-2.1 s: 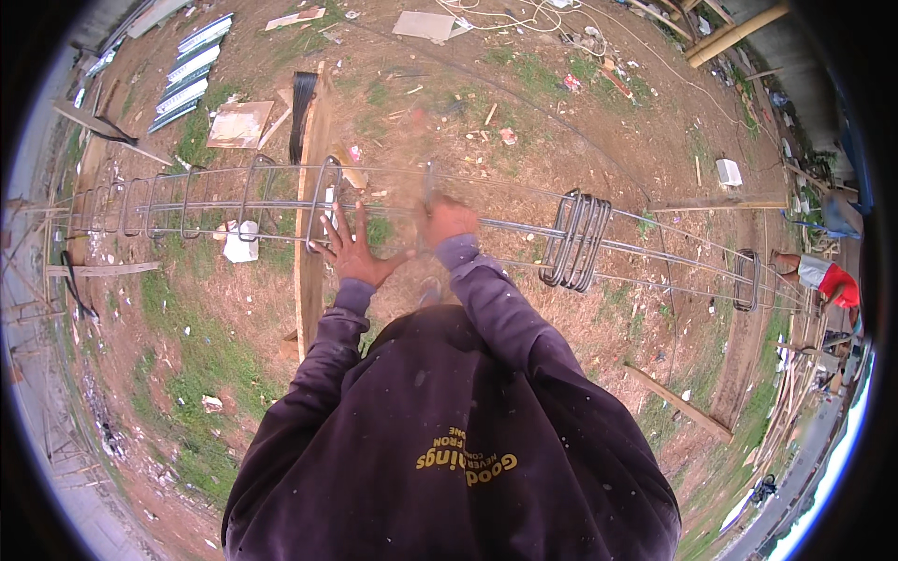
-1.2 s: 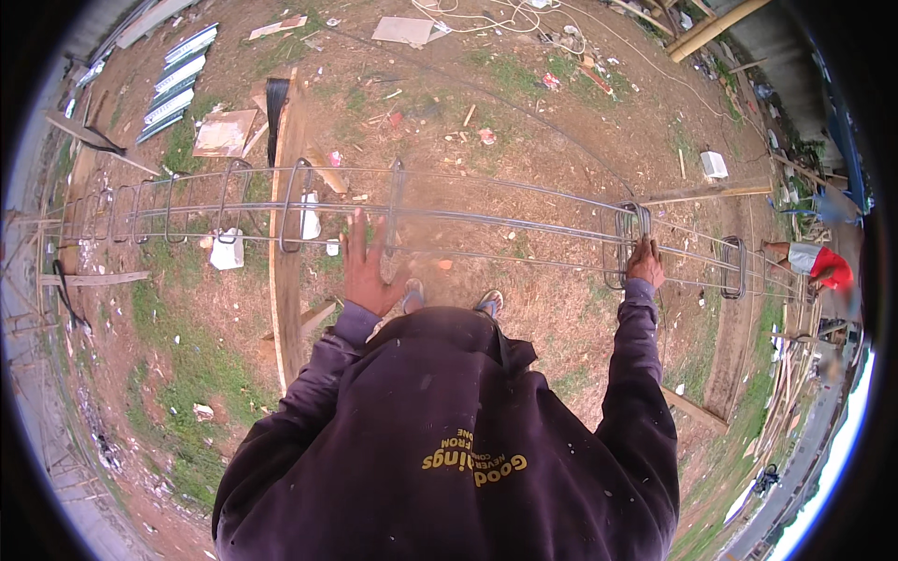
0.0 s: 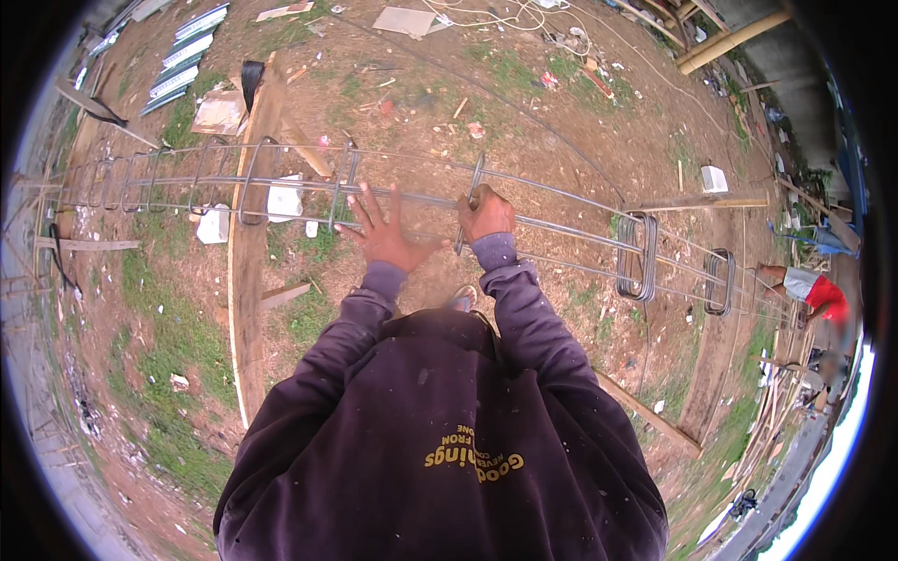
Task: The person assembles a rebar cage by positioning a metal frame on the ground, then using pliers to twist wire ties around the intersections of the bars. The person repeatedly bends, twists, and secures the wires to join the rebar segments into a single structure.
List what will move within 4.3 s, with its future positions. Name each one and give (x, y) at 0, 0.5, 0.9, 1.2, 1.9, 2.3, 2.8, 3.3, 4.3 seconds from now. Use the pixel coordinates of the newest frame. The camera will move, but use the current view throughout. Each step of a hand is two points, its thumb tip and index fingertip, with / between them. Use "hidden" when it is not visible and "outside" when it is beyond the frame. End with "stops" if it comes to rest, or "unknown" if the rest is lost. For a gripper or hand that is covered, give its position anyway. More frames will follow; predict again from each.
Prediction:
bundle of steel stirrups: (637, 255) (637, 255) (632, 252) (669, 260) (696, 273) (696, 273) (696, 273) (701, 278) (727, 286)
rectangular steel stirrup: hidden hidden hidden (660, 262) (586, 244) (570, 227) stops
left hand: (447, 246)/(394, 182) (440, 246)/(391, 183) (442, 244)/(394, 186) (537, 286)/(523, 226) (550, 270)/(509, 207) (546, 264)/(508, 203) (551, 264)/(511, 203) (592, 289)/(584, 245) (618, 283)/(595, 231)
right hand: (465, 200)/(476, 200) (495, 204)/(508, 194) (641, 254)/(650, 245) (683, 265)/(683, 268) (595, 242)/(597, 247) (565, 221)/(569, 226) (584, 308)/(587, 307) (691, 272)/(705, 259) (674, 267)/(673, 270)

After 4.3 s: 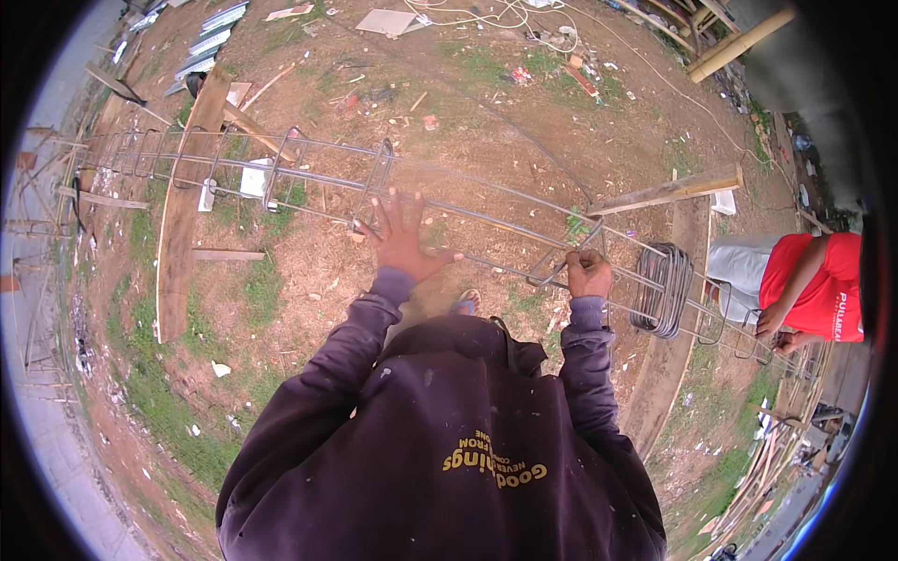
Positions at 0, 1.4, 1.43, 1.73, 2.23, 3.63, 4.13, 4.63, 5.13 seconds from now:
rectangular steel stirrup: (558, 252) (473, 219) stops
rectangular steel stirrup: hidden hidden hidden hidden hidden hidden (653, 278) (574, 252) (577, 254)
left hand: (460, 259)/(418, 193) (498, 299)/(506, 270) (496, 293)/(503, 266) (454, 219)/(456, 203) (470, 206)/(476, 197) (560, 286)/(552, 279) (563, 292)/(555, 286) (562, 296)/(558, 290) (564, 218)/(567, 208)
right hand: (570, 254)/(574, 260) (638, 300)/(655, 294) (634, 297)/(656, 292) (500, 286)/(566, 251) (461, 262)/(537, 231) (653, 298)/(663, 298) (639, 302)/(652, 295) (573, 285)/(580, 283) (562, 292)/(575, 283)

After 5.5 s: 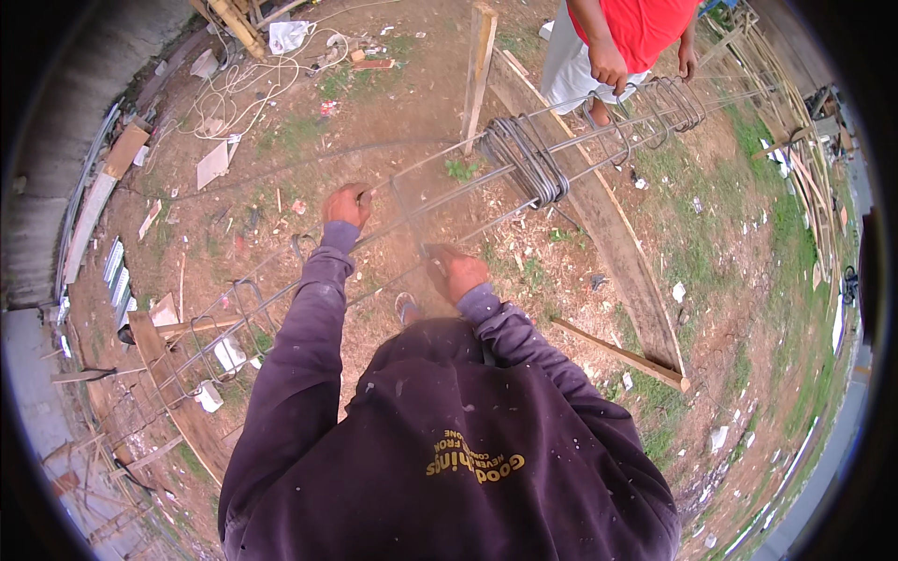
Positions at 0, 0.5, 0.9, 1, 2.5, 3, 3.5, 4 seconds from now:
bundle of steel stirrups: (526, 160) (526, 160) (526, 160) (526, 160) (523, 158) (529, 159) (526, 150) (545, 150)
rectangular steel stirrup: (408, 222) (408, 222) (407, 222) (407, 220) (407, 220) (408, 221) (406, 222) (418, 197)
left hand: (372, 192)/(368, 187) (405, 243)/(397, 242) (417, 254)/(415, 259) (418, 252)/(417, 259) (421, 246)/(416, 260) (415, 248)/(409, 260) (414, 255)/(407, 267) (418, 232)/(409, 237)
right hand: (428, 264)/(430, 243) (426, 265)/(424, 242) (422, 267)/(448, 191) (423, 266)/(449, 186) (511, 190)/(518, 185) (496, 196)/(510, 186) (523, 170)/(541, 151) (551, 154)/(574, 151)

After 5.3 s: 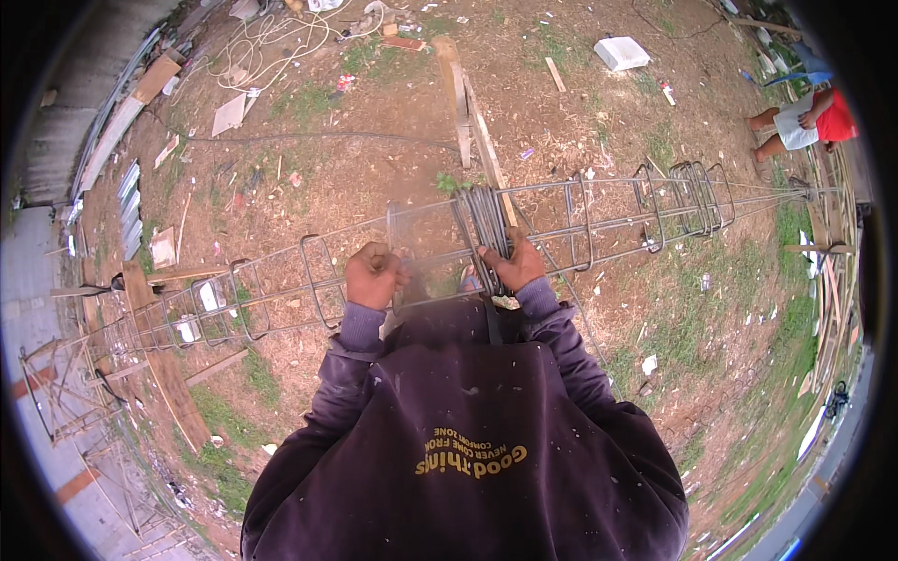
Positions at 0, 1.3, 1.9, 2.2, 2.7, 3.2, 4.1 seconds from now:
bundle of steel stirrups: (485, 236) (491, 228) (499, 230) (558, 213) (548, 218) (540, 226) (554, 226)
rectangular steel stirrup: (396, 255) (388, 266) (382, 271) (378, 264) (387, 266) (393, 266) (321, 284)
left hand: (394, 250)/(394, 254) (378, 259)/(386, 261) (372, 263)/(379, 263) (370, 256)/(378, 258) (383, 258)/(390, 260) (389, 253)/(393, 255) (409, 256)/(402, 252)
right hand: (481, 249)/(509, 230) (487, 274)/(519, 228) (493, 275)/(529, 227) (552, 246)/(590, 206) (544, 253)/(579, 218) (535, 244)/(570, 219) (558, 230)/(581, 219)

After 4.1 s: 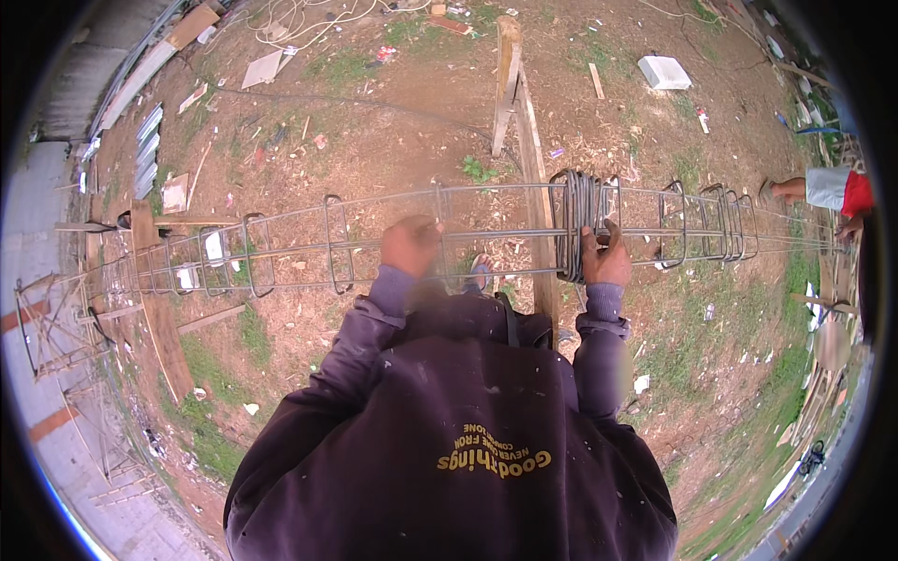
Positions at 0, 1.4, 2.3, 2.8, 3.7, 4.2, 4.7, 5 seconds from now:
bundle of steel stirrups: (582, 224) (579, 225) (623, 215) (624, 224) stops
rectangular steel stirrup: hidden hidden (606, 218) (555, 221) (556, 234) stops
left hand: (434, 229)/(427, 224) (469, 288)/(437, 229) unknown
right hand: (587, 229)/(609, 222) (461, 227)/(482, 224) (617, 222)/(626, 212) (565, 223)/(568, 222) (453, 277)/(516, 220) (529, 244)/(582, 232) (418, 303)/(428, 295) (376, 340)/(379, 328)

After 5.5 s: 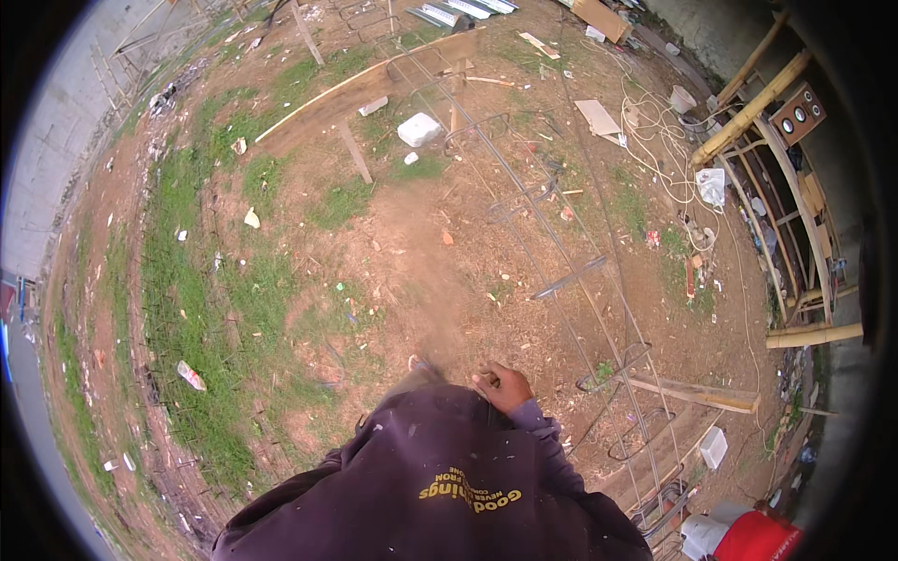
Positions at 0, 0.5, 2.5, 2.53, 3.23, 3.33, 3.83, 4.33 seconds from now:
left hand: (372, 428)/(367, 434) (307, 328)/(306, 332) (221, 41)/(229, 42) (223, 39)/(231, 39) (265, 13)/(266, 16) (269, 11)/(268, 14) (298, 1)/(302, 2) outside/(337, 1)
right hand: (473, 380)/(482, 372) (474, 332)/(484, 336) (231, 49)/(234, 51) (234, 47)/(238, 49) (261, 19)/(261, 21) (266, 16)/(266, 19) (300, 10)/(300, 11) (328, 13)/(328, 14)

